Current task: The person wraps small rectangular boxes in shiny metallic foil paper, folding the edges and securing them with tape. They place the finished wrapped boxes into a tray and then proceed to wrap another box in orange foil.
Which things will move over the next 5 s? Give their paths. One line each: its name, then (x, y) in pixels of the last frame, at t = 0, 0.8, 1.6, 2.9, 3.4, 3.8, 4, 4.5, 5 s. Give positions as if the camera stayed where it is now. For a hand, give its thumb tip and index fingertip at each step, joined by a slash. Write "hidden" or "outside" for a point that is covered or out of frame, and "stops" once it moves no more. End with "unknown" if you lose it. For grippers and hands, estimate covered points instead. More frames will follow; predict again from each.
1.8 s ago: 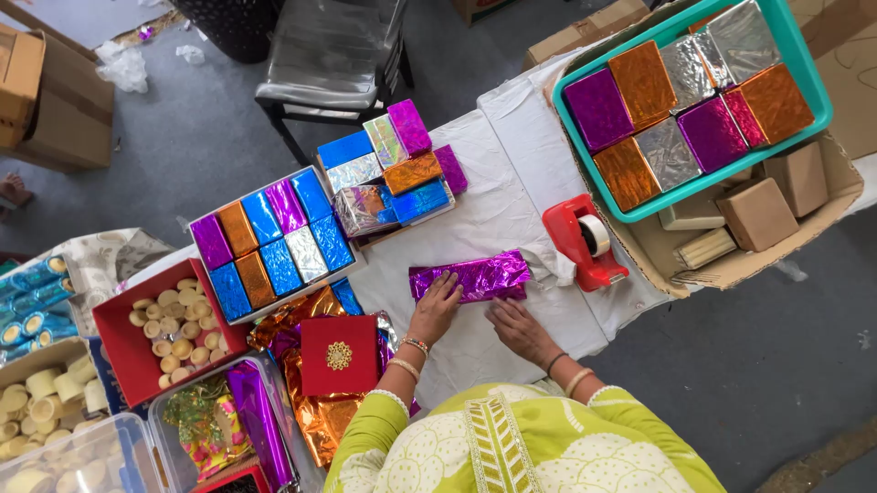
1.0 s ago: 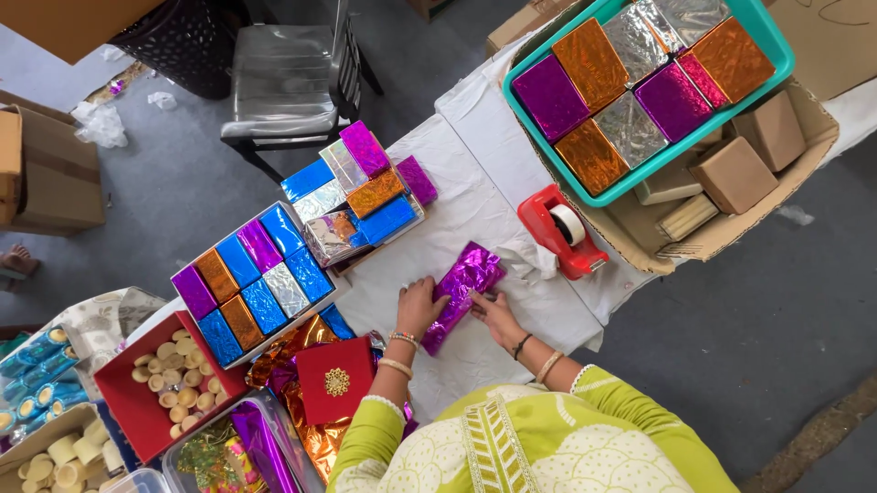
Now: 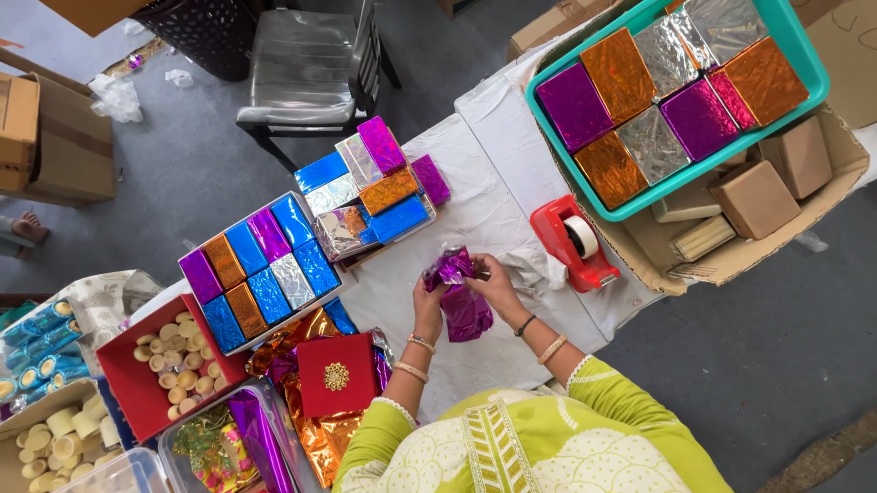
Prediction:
left hand: (448, 281)/(443, 269) (447, 276)/(442, 274) (441, 275)/(438, 273) (447, 273)/(444, 267) (443, 283)/(442, 279) (438, 289)/(428, 283) (441, 296)/(431, 290) (433, 288)/(430, 291) (443, 299)/(435, 297)
right hand: (463, 281)/(466, 259) (462, 283)/(474, 256) (473, 255)/(482, 241) (461, 283)/(463, 264) (463, 292)/(460, 279) (465, 293)/(457, 282) stops

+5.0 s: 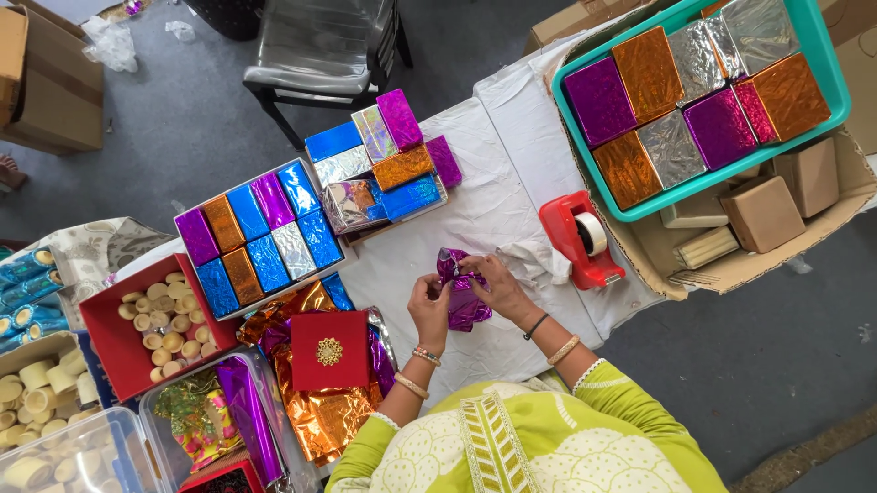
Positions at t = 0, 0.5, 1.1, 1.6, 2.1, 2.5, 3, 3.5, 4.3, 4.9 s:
left hand: (449, 283)/(441, 280) (447, 281)/(445, 274) (461, 293)/(465, 276) (468, 301)/(472, 280) (467, 302)/(472, 280) (468, 305)/(474, 281) (473, 306)/(478, 291) (467, 291)/(465, 267) (467, 292)/(469, 272) (469, 289)/(463, 267)
right hand: (472, 283)/(462, 261) (472, 285)/(456, 259) (473, 281)/(463, 251) (483, 264)/(467, 248) (475, 258)/(467, 256) (469, 275)/(465, 263) (482, 290)/(474, 282) (481, 286)/(472, 272) (487, 276)/(477, 269) (481, 277)/(477, 273)

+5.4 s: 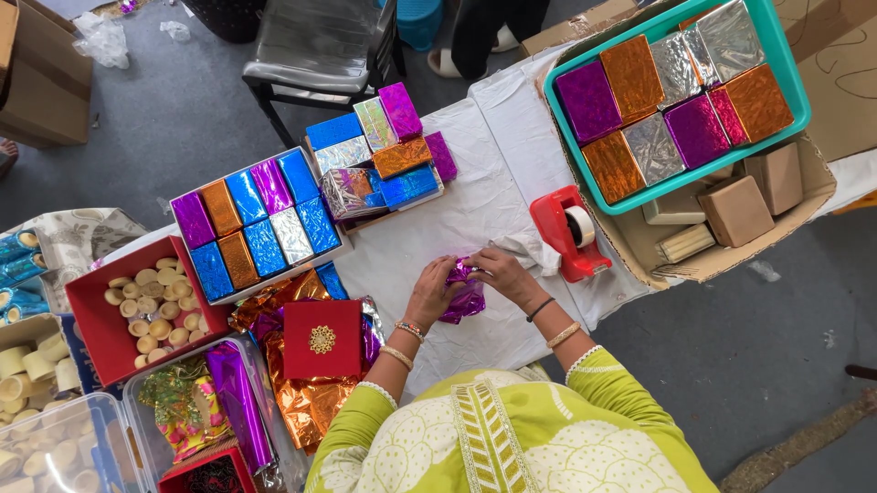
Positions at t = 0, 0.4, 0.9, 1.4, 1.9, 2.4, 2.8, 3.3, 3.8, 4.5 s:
small box in purple foil: (463, 289) (461, 290) (464, 289) (467, 289) (468, 290) (465, 276) stops
left hand: (462, 283)/(456, 259) (462, 283)/(456, 260) (461, 283)/(459, 262) (462, 291)/(464, 273) (463, 296)/(466, 281) (452, 291)/(466, 272) (448, 285)/(457, 265) stops
right hand: (471, 276)/(467, 263) (471, 271)/(463, 262) (476, 277)/(466, 265) (482, 297)/(468, 279) (485, 295)/(472, 279) (485, 288)/(471, 273) (477, 276)/(468, 266) (478, 276)/(465, 254) (538, 270)/(546, 255) (602, 258)/(607, 257)

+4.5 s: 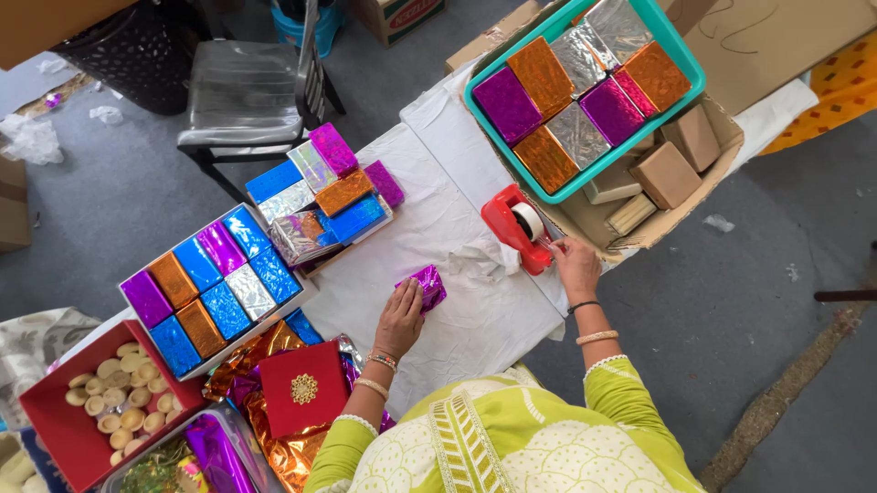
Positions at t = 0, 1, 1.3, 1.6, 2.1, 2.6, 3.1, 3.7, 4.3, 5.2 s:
piece of clear tape: (547, 241) (556, 244) (556, 252) (560, 264) (560, 266) (558, 273) (461, 279) (428, 273) (441, 278) hidden
left hand: (419, 311)/(420, 286) (419, 311)/(422, 286) (418, 312)/(421, 286) (418, 311)/(421, 286) (419, 310)/(423, 286) (421, 309)/(424, 285) (419, 307)/(422, 283) (418, 306)/(420, 284) (415, 311)/(417, 283) (401, 279)/(382, 256)
right hand: (551, 247)/(556, 245) (564, 248)/(570, 239) (564, 255)/(571, 250) (565, 256)/(569, 256) (566, 259)/(565, 258) (562, 275)/(561, 272) (461, 281)/(462, 278) (425, 277)/(431, 273) (447, 264)/(445, 264) (447, 282)/(453, 249)

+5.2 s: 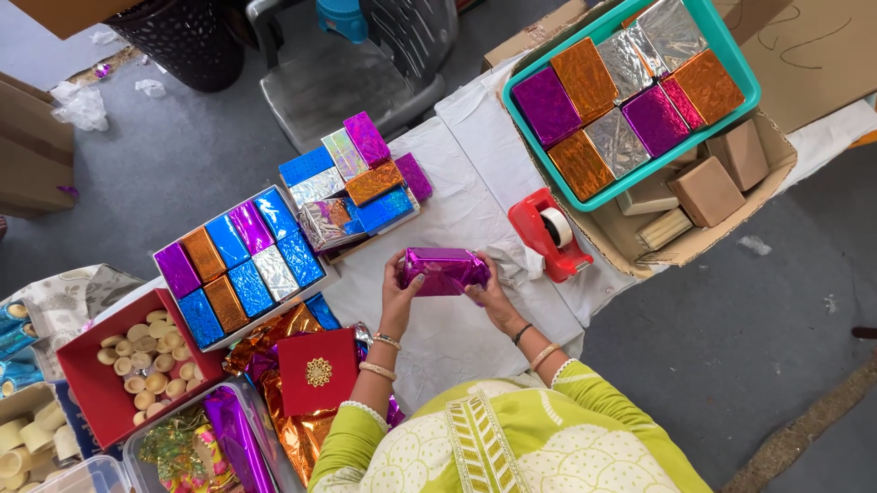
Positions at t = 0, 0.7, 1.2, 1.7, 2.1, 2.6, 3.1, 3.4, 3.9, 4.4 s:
small box in purple foil: (444, 271) (418, 276) (420, 296) (414, 295) (412, 292) (410, 292) (407, 288) (412, 286) stops
left hand: (423, 275)/(406, 250) (418, 304)/(404, 282) (405, 290)/(401, 279) (401, 287)/(398, 279) (404, 287)/(398, 280) (403, 286)/(399, 279) (415, 302)/(398, 272) (414, 292)/(400, 269) stops
right hand: (468, 283)/(477, 250) (421, 284)/(409, 239) (433, 270)/(425, 264) (433, 289)/(406, 285) (433, 302)/(416, 294) (423, 309)/(418, 292) (421, 290)/(420, 283) (419, 282)/(416, 271) (431, 271)/(434, 253) (421, 285)/(435, 265)

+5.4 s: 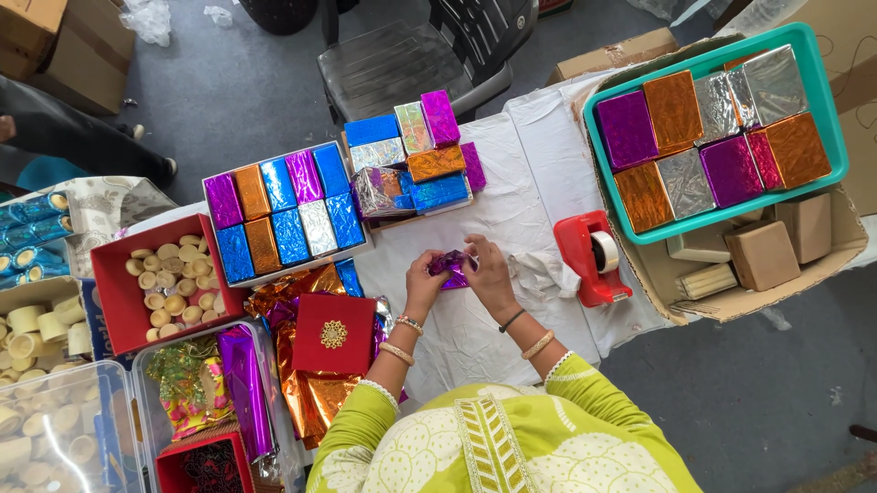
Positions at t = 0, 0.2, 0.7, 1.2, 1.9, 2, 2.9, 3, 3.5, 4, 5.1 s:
left hand: (449, 272)/(443, 255) (449, 271)/(442, 254) (449, 270)/(442, 256) (448, 265)/(442, 257) (445, 261)/(445, 256) (445, 261)/(448, 255) (440, 274)/(437, 269) (446, 273)/(443, 269) (447, 280)/(434, 267) (446, 277)/(444, 271) (450, 295)/(452, 273)
right hand: (465, 262)/(469, 238) (467, 254)/(470, 238) (466, 272)/(480, 256) (464, 273)/(468, 261) (457, 277)/(456, 260) (457, 277)/(454, 261) (458, 275)/(456, 249) stops

